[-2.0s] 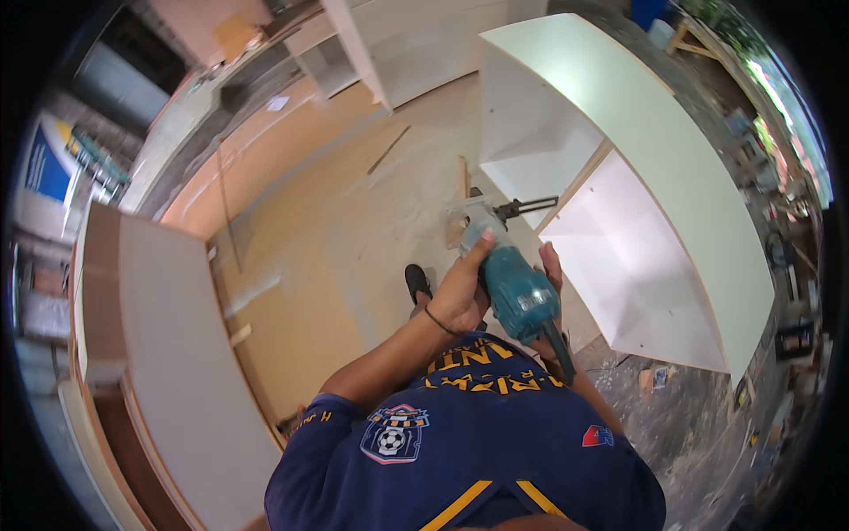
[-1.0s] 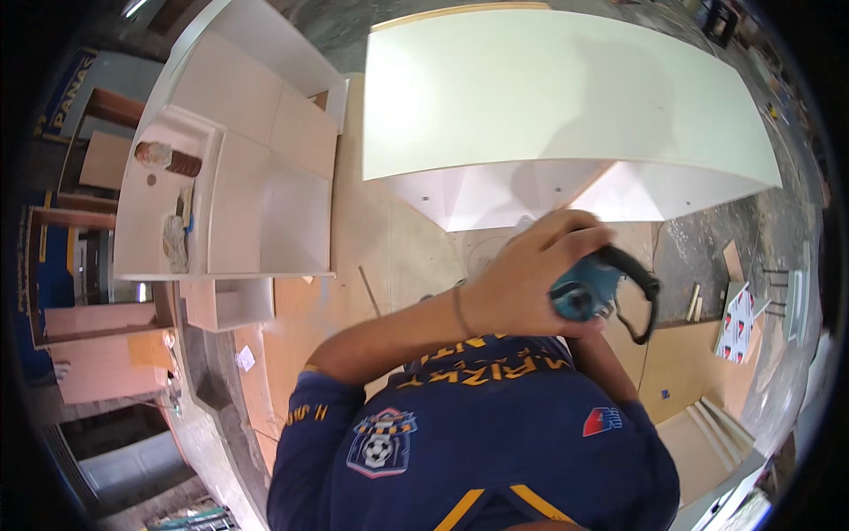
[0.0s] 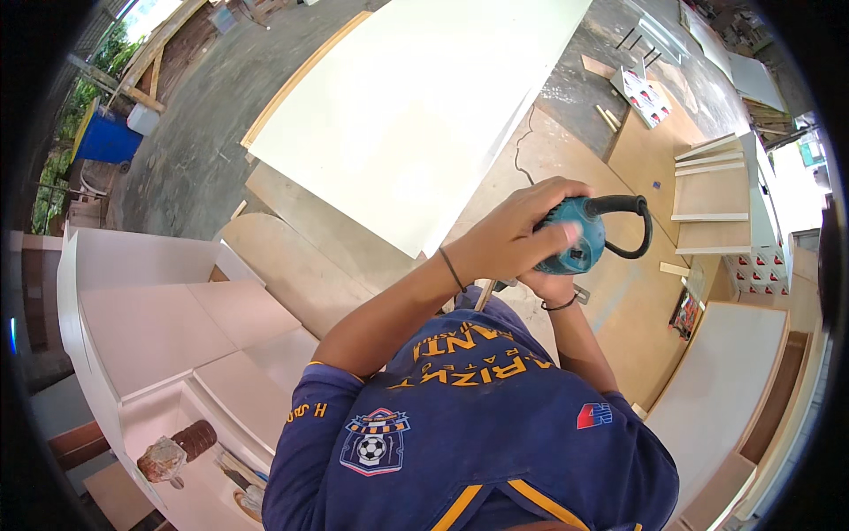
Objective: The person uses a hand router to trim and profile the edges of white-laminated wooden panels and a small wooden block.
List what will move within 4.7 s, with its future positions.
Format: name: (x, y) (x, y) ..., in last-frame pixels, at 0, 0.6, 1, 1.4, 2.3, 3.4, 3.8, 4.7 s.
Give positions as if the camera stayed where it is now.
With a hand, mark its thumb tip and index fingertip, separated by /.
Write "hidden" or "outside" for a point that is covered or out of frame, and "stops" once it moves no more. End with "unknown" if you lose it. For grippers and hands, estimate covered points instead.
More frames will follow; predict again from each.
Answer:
teal hand router: (568, 236) (575, 193) (573, 177) (549, 170) (502, 170) (459, 245) (429, 283) (498, 325)
left hand: (571, 232)/(586, 193) (589, 208)/(590, 157) (593, 205)/(581, 139) (566, 210)/(554, 135) (440, 212)/(448, 193) (411, 273)/(420, 257) (390, 303)/(397, 291) (416, 285)/(420, 260)
right hand: (507, 265)/(526, 217) (523, 217)/(547, 181) (525, 203)/(538, 163) (492, 206)/(516, 166) (461, 196)/(478, 175) (422, 268)/(441, 243) (397, 309)/(421, 271) (451, 327)/(476, 305)

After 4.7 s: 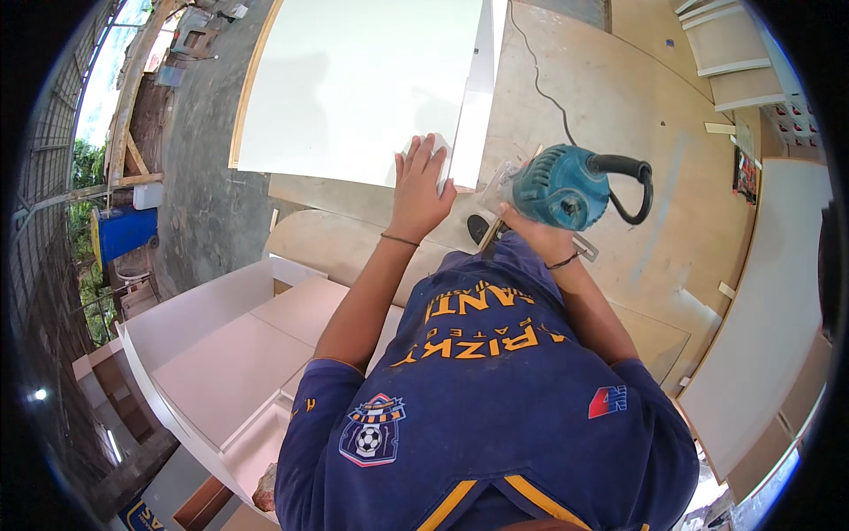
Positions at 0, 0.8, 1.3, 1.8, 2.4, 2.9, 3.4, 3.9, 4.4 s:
teal hand router: (554, 189) (472, 67) (450, 195) (447, 165) (459, 115) (473, 42) (472, 8) outside outside
left hand: (449, 181)/(442, 152) (413, 212)/(419, 192) (406, 214)/(413, 191) (422, 198)/(429, 176) (434, 162)/(433, 143) (446, 113)/(442, 93) (451, 67)/(446, 54) (471, 79)/(446, 50) (465, 90)/(448, 62)
right hand: (500, 208)/(520, 174) (444, 116)/(453, 85) (431, 222)/(435, 180) (428, 207)/(442, 154) (434, 154)/(446, 111) (449, 81)/(462, 53) (457, 38)/(464, 21) outside outside

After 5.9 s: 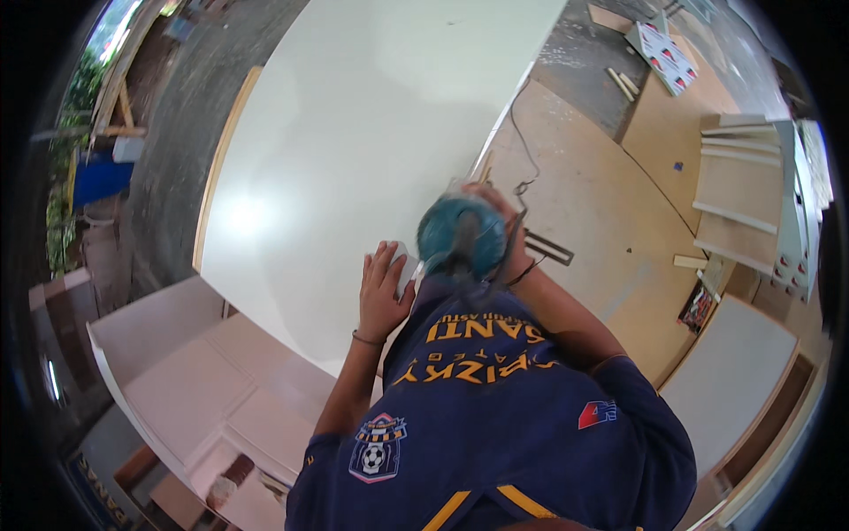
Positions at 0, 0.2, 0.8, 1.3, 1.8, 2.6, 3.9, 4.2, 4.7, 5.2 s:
teal hand router: (462, 236) (449, 250) (473, 209) (502, 115) (526, 59) outside outside outside outside outside
left hand: (409, 284)/(404, 259) (408, 290)/(402, 258) (427, 263)/(418, 229) (456, 207)/(447, 174) (474, 168)/(464, 135) (471, 159)/(459, 131) (532, 53)/(520, 32) (545, 28)/(534, 9) (551, 14)/outside (551, 9)/outside
right hand: (456, 233)/(469, 189) (436, 249)/(451, 204) (450, 208)/(464, 174) (466, 147)/(496, 98) (494, 87)/(515, 54) (542, 1)/outside outside outside outside outside

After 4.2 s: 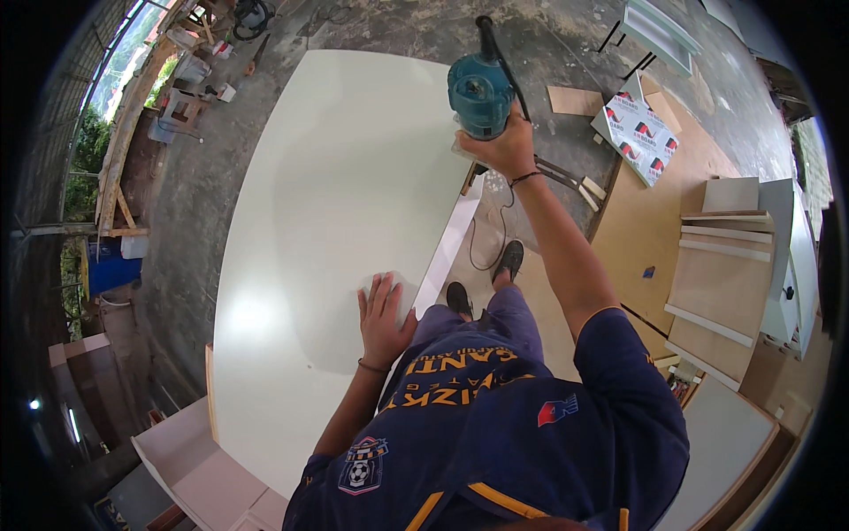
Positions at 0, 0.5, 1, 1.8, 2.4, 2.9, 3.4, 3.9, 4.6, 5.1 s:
teal hand router: (480, 97) (502, 56) (501, 49) (736, 86) (651, 1) outside outside (537, 47) (554, 76) (520, 68)
left hand: (409, 312)/(399, 286) (422, 279)/(411, 254) (423, 269)/(406, 246) (464, 128)/(444, 112) (417, 102)/(390, 91) (420, 120)/(388, 127) (455, 152)/(420, 171) (456, 160)/(425, 165) (455, 150)/(427, 156) (453, 150)/(429, 158)
right hand: (459, 134)/(484, 99) (483, 90)/(506, 64) (487, 81)/(503, 51) (692, 82)/(712, 65) (615, 14)/outside outside (534, 23)/(508, 2) (549, 95)/(509, 68) (565, 124)/(522, 113) (538, 122)/(498, 103)

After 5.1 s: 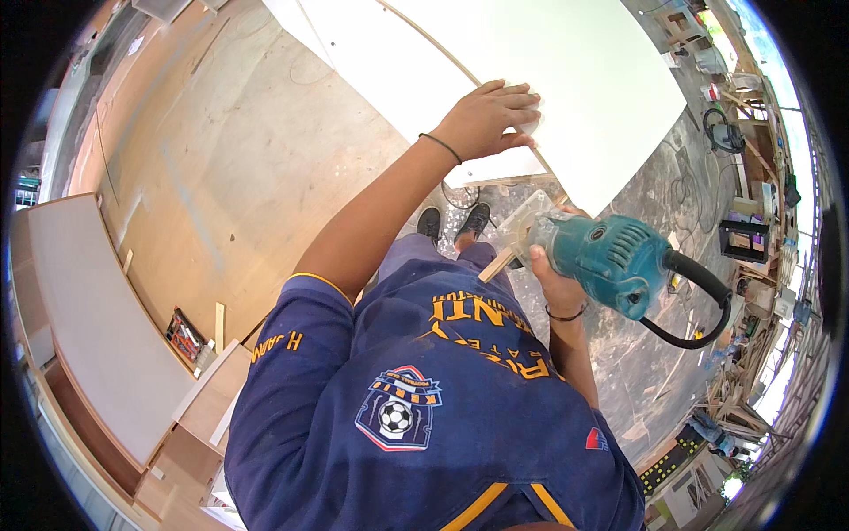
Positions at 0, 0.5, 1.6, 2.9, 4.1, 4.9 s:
teal hand router: (600, 259) (626, 234) (644, 217) (622, 203) (670, 110) (692, 102)
left hand: (532, 144)/(534, 117) (535, 145)/(535, 119) (534, 193)/(553, 177) (530, 188)/(544, 171) (510, 162)/(520, 142) (504, 154)/(510, 134)
right hand: (529, 246)/(570, 210) (554, 220)/(593, 192) (576, 199)/(621, 180) (561, 195)/(593, 181) (627, 107)/(651, 104) (662, 93)/(685, 98)

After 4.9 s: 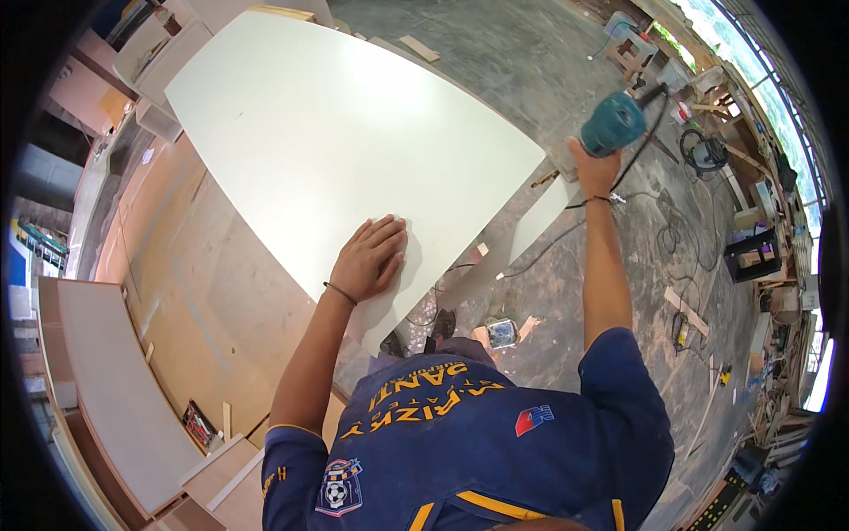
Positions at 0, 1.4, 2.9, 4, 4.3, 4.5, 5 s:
teal hand router: (608, 129) (555, 358) (424, 355) (427, 337) (432, 330) (440, 322) (446, 286)
white laminate offcut strip: (537, 220) (317, 377) hidden hidden hidden hidden hidden
left hand: (397, 256)/(403, 236) (298, 383)/(300, 385) (354, 338)/(374, 319) (364, 332)/(381, 313) (365, 330)/(383, 309) (370, 326)/(388, 302) (374, 308)/(382, 280)
right hand: (570, 135)/(600, 129) (489, 341)/(533, 316) (382, 345)/(411, 319) (393, 331)/(420, 307) (389, 330)/(422, 300) (393, 323)/(435, 293) (392, 298)/(419, 276)

